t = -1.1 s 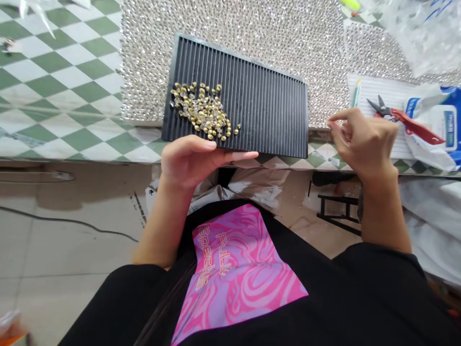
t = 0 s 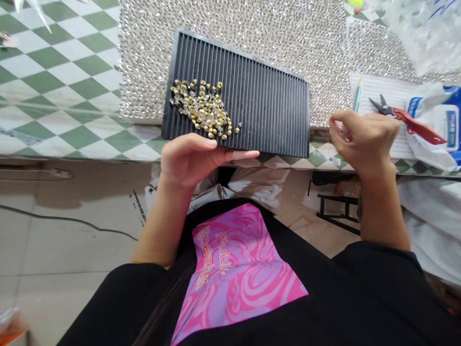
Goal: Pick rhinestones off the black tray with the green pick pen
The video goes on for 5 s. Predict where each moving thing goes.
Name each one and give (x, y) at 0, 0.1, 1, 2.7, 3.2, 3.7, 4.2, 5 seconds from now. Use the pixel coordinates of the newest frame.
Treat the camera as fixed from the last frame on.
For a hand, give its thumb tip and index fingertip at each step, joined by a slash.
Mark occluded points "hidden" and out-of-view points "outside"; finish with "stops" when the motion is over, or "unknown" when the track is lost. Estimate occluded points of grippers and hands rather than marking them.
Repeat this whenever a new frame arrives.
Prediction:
black ribbed tray: (238, 98) (238, 98) (238, 98) (243, 102) (246, 104) (241, 106) (241, 103) (241, 99)
green pick pen: (358, 96) (358, 96) (358, 96) (358, 121) (402, 47) (289, 46) (294, 54) (402, 124)
left hand: (216, 127)/(205, 142) (215, 127)/(204, 144) (215, 143)/(204, 148) (220, 138)/(208, 147) (220, 140)/(216, 146) (223, 144)/(246, 139) (223, 142)/(239, 134) (220, 135)/(212, 148)
right hand: (334, 122)/(331, 128) (334, 121)/(330, 128) (372, 105)/(369, 100) (366, 117)/(357, 119) (354, 53)/(344, 36) (243, 56)/(243, 80) (247, 62)/(246, 84) (379, 122)/(371, 118)

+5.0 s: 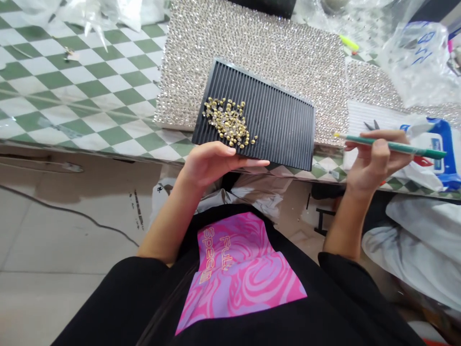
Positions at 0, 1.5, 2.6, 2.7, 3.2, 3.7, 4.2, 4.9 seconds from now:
green pick pen: (390, 145) (360, 163) (368, 161) (370, 162) (368, 161) (371, 159) (372, 157) (386, 152)
left hand: (234, 143)/(229, 153) (234, 149)/(223, 153) (235, 151)/(228, 155) stops
right hand: (372, 142)/(366, 139) (345, 155)/(340, 147) (351, 155)/(346, 146) (351, 155)/(346, 146) (350, 155)/(345, 147) (351, 153)/(346, 145) (353, 152)/(347, 144) (370, 146)/(368, 134)

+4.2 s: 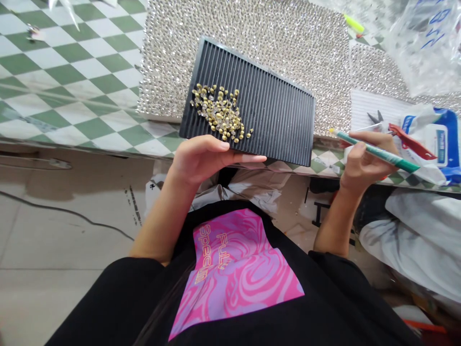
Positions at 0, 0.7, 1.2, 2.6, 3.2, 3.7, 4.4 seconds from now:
green pick pen: (376, 151) (392, 145) (319, 90) (384, 145) (383, 144) (367, 140) (326, 129)
left hand: (227, 146)/(220, 150) (228, 147)/(221, 152) (230, 147)/(253, 150) (225, 150)/(222, 153) (229, 145)/(224, 156) (228, 147)/(251, 150) (228, 150)/(255, 147)
right hand: (355, 146)/(349, 137) (374, 139)/(372, 125) (286, 98)/(271, 93) (367, 145)/(375, 141) (366, 143)/(370, 138) unknown

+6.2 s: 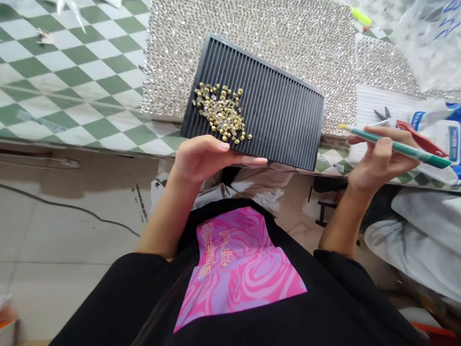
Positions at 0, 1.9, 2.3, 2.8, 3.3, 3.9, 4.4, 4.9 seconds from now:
green pick pen: (395, 145) (353, 107) (331, 97) (334, 99) (328, 94) (344, 93) (394, 145) (377, 148)
right hand: (378, 142)/(373, 132) (302, 94)/(310, 107) (284, 94)/(290, 95) (290, 97)/(290, 99) (282, 94)/(283, 92) (296, 94)/(296, 91) (357, 135)/(360, 130) (343, 137)/(345, 136)

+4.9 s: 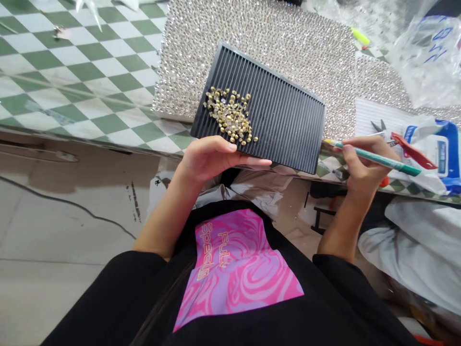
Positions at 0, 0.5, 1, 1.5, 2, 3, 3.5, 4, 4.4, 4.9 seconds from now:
black ribbed tray: (261, 109) (260, 109) (261, 109) (263, 110) (259, 114) (260, 111) (241, 98) (237, 99) (240, 103) (234, 106)
green pick pen: (373, 157) (374, 157) (365, 160) (391, 148) (343, 125) (331, 132) (397, 140) (375, 151) (389, 128) (307, 111)
left hand: (233, 146)/(230, 153) (235, 147)/(228, 152) (233, 142)/(229, 151) (233, 143)/(242, 149) (239, 146)/(265, 141) (241, 143)/(254, 141) (218, 144)/(212, 141) (214, 135)/(207, 136) (217, 144)/(212, 142) (217, 145)/(235, 135)
right hand: (342, 146)/(344, 144) (347, 143)/(351, 134) (340, 145)/(336, 142) (346, 129)/(359, 123) (283, 129)/(284, 130) (273, 137)/(274, 138) (351, 134)/(352, 129) (340, 139)/(341, 138) (343, 120)/(345, 117) (245, 125)/(250, 131)

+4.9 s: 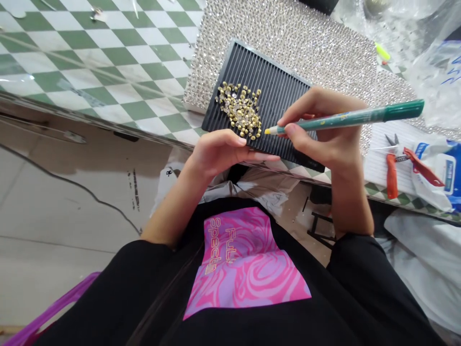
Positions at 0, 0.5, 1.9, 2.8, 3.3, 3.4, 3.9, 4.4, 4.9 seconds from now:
green pick pen: (346, 119) (331, 123) (410, 158) (404, 139) (330, 125) (328, 127) (396, 131) (393, 163) (387, 159)
left hand: (243, 142)/(262, 134) (241, 140)/(263, 132) (246, 140)/(238, 142) (247, 139)/(239, 141) (240, 143)/(265, 137) (240, 143)/(266, 136) (245, 141)/(240, 142) stops
right hand: (280, 125)/(282, 132) (264, 135)/(273, 130) (376, 143)/(377, 139) (371, 128)/(369, 126) (264, 130)/(272, 128) (262, 131)/(272, 130) (364, 125)/(363, 119) (362, 151)/(357, 148) (356, 149)/(351, 147)

